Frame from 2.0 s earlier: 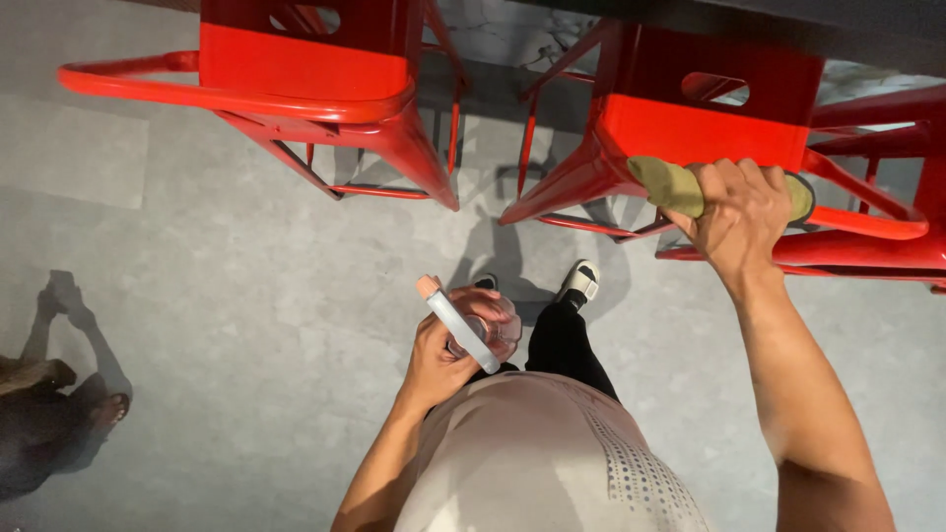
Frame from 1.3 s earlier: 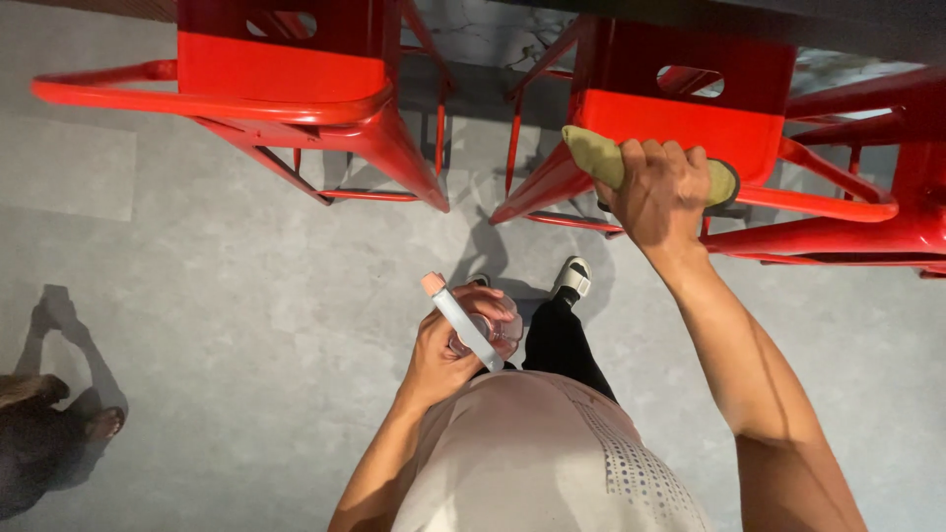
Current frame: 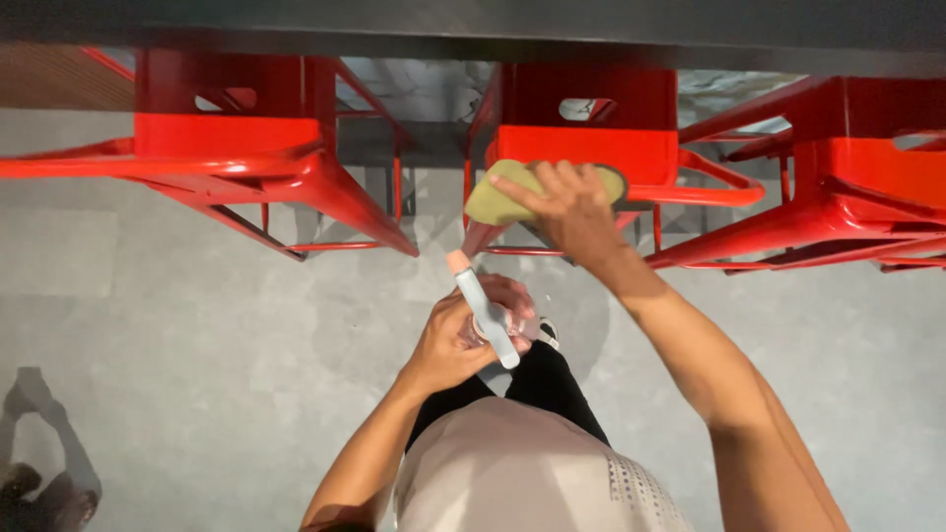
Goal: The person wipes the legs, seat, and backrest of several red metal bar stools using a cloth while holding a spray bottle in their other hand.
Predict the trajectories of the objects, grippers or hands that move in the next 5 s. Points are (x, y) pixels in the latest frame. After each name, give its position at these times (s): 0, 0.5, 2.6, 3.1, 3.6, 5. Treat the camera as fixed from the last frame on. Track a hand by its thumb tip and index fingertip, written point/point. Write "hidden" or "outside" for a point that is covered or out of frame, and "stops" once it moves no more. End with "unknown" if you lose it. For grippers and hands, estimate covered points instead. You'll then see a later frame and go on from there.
olive green cloth: (535, 192) (618, 184) hidden hidden (574, 149) (718, 147)
pink spray bottle with grey head: (495, 321) (492, 344) (502, 334) (494, 329) (507, 325) (529, 316)
left hand: (525, 347)/(512, 325) (520, 361)/(505, 336) (512, 339)/(509, 308) (501, 335)/(500, 312) (517, 329)/(511, 303) (534, 318)/(531, 303)
right hand: (542, 207)/(509, 172) (611, 204)/(579, 159) unknown

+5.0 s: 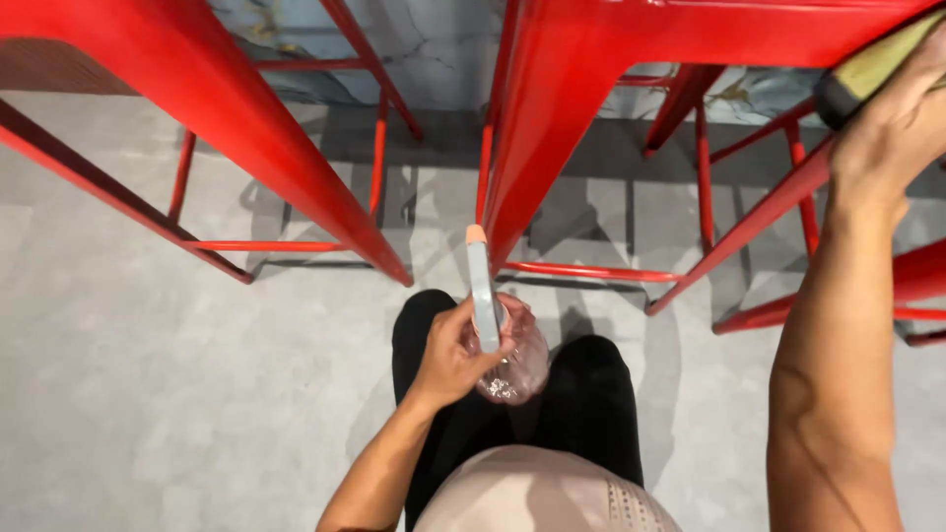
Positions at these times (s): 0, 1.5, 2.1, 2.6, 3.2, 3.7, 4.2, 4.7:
olive green cloth: (879, 66) (573, 69) (638, 36) outside outside outside outside (620, 102)
pink spray bottle with grey head: (503, 340) (458, 356) (495, 342) stops
left hand: (512, 346)/(510, 317) (479, 365)/(473, 324) (512, 355)/(511, 316) (511, 356)/(509, 318) (513, 359)/(515, 316) stops
right hand: (922, 62)/(905, 61) (542, 143)/(519, 111) (607, 69)/(569, 36) (835, 33)/outside (760, 20)/outside outside outside (577, 118)/(544, 85)

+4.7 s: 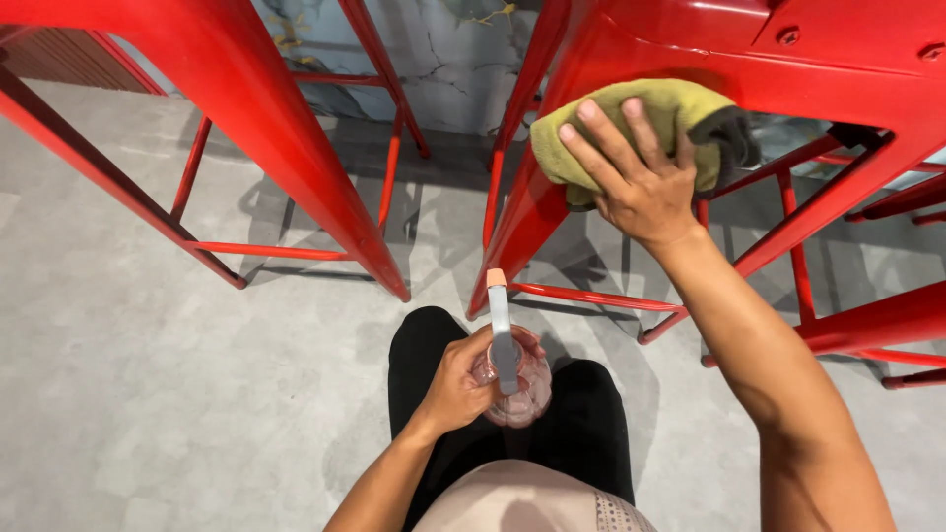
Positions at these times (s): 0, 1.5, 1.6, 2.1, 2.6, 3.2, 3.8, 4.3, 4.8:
olive green cloth: (643, 140) (638, 136) (636, 144) (629, 152) (630, 157) (630, 154) (628, 174) (633, 162) (629, 161)
right hand: (599, 152)/(572, 119) (578, 163)/(560, 125) (579, 170)/(560, 132) (575, 173)/(553, 142) (575, 179)/(553, 149) (574, 179)/(554, 145) (575, 194)/(555, 162) (584, 186)/(561, 154) (580, 187)/(556, 155)

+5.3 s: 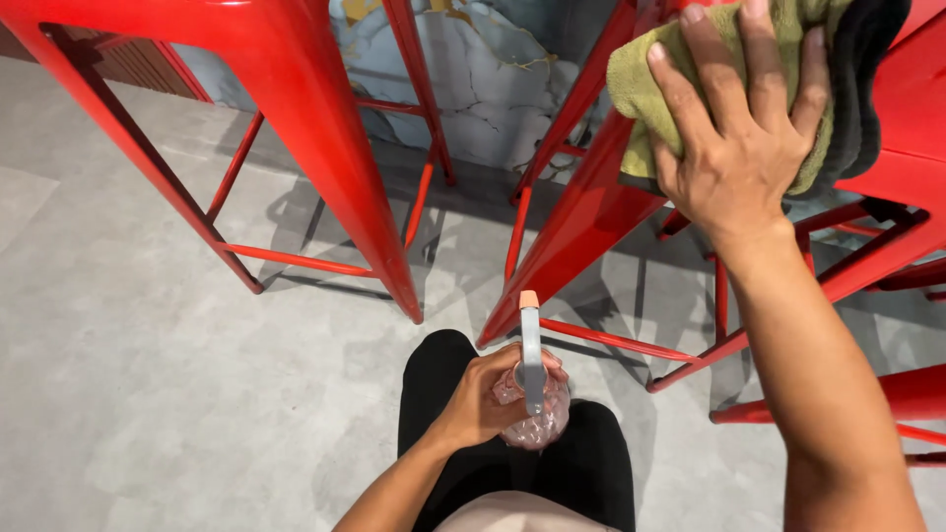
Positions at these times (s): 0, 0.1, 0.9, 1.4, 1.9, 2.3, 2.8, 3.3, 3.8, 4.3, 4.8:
olive green cloth: (754, 92) (752, 93) (741, 69) (733, 107) (693, 122) (681, 168) (682, 181) (767, 168) (584, 290) (632, 218) outside
pink spray bottle with grey head: (532, 390) (534, 390) (552, 417) (577, 471) (515, 448) (472, 427) (478, 424) (484, 416) (528, 447) (567, 469) (580, 468)
left hand: (549, 412)/(554, 375) (550, 411)/(555, 374) (568, 428)/(576, 395) (598, 486)/(598, 450) (525, 474)/(544, 434) (472, 451)/(501, 421) (480, 451)/(506, 418) (500, 432)/(512, 394) (542, 459)/(545, 416) (589, 485)/(596, 445) (600, 485)/(607, 442)
right hand: (675, 137)/(662, 72) (670, 133)/(660, 69) (669, 94)/(662, 37) (676, 124)/(667, 70) (685, 160)/(669, 104) (693, 195)/(684, 142) (698, 196)/(696, 152) (720, 183)/(737, 131) (568, 297)/(540, 273) (610, 232)/(581, 206) (921, 163)/outside

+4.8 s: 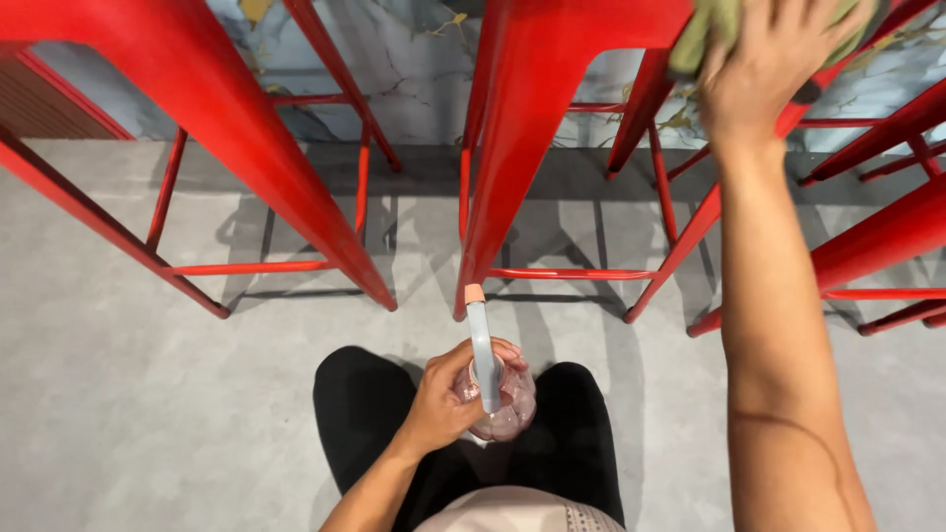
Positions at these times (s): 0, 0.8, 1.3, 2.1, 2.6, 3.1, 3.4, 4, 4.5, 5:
olive green cloth: (769, 37) (701, 210) (739, 168) (547, 260) (621, 227) (530, 164) (491, 235) (623, 67) hidden hidden
pink spray bottle with grey head: (494, 384) (535, 381) (539, 368) (509, 369) (497, 371) (466, 380) (452, 382) (508, 351) (505, 346) (507, 341)
left hand: (515, 395)/(515, 355) (550, 377)/(548, 345) (557, 378)/(552, 343) (527, 384)/(519, 347) (517, 382)/(509, 347) (478, 388)/(474, 350) (471, 384)/(463, 348) (524, 358)/(527, 319) (521, 360)/(516, 327) (521, 354)/(519, 312)
right hand: (736, 27)/outside (694, 201)/(730, 178) (678, 171)/(773, 150) (527, 292)/(529, 249) (620, 236)/(628, 202) (521, 205)/(486, 175) (483, 255)/(476, 247) (601, 106)/(562, 73) outside (713, 7)/outside

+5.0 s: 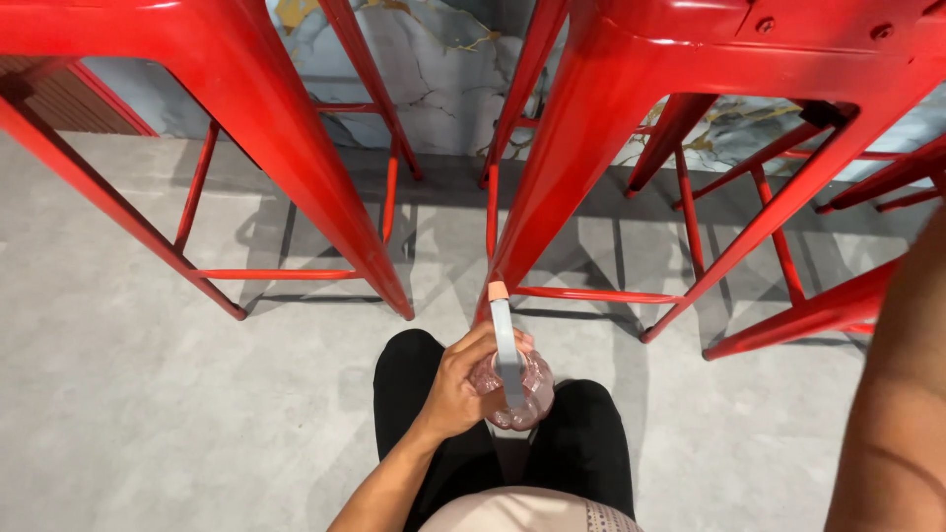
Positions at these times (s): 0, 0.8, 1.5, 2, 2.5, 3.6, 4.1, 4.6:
olive green cloth: hidden hidden (653, 93) (511, 273) (622, 113) hidden (723, 239) (744, 201)
pink spray bottle with grey head: (513, 378) (521, 392) (477, 390) (436, 414) (471, 428) (495, 412) (504, 402) (501, 395)
left hand: (527, 392)/(527, 350) (529, 409)/(539, 359) (477, 404)/(485, 356) (438, 405)/(434, 374) (478, 418)/(474, 388) (497, 409)/(493, 391) (511, 405)/(504, 378) (501, 411)/(493, 371)
right hand: (735, 67)/(743, 3) (715, 92)/(728, 8) (590, 143)/(566, 88) (506, 299)/(494, 287) (547, 154)/(607, 112) unknown

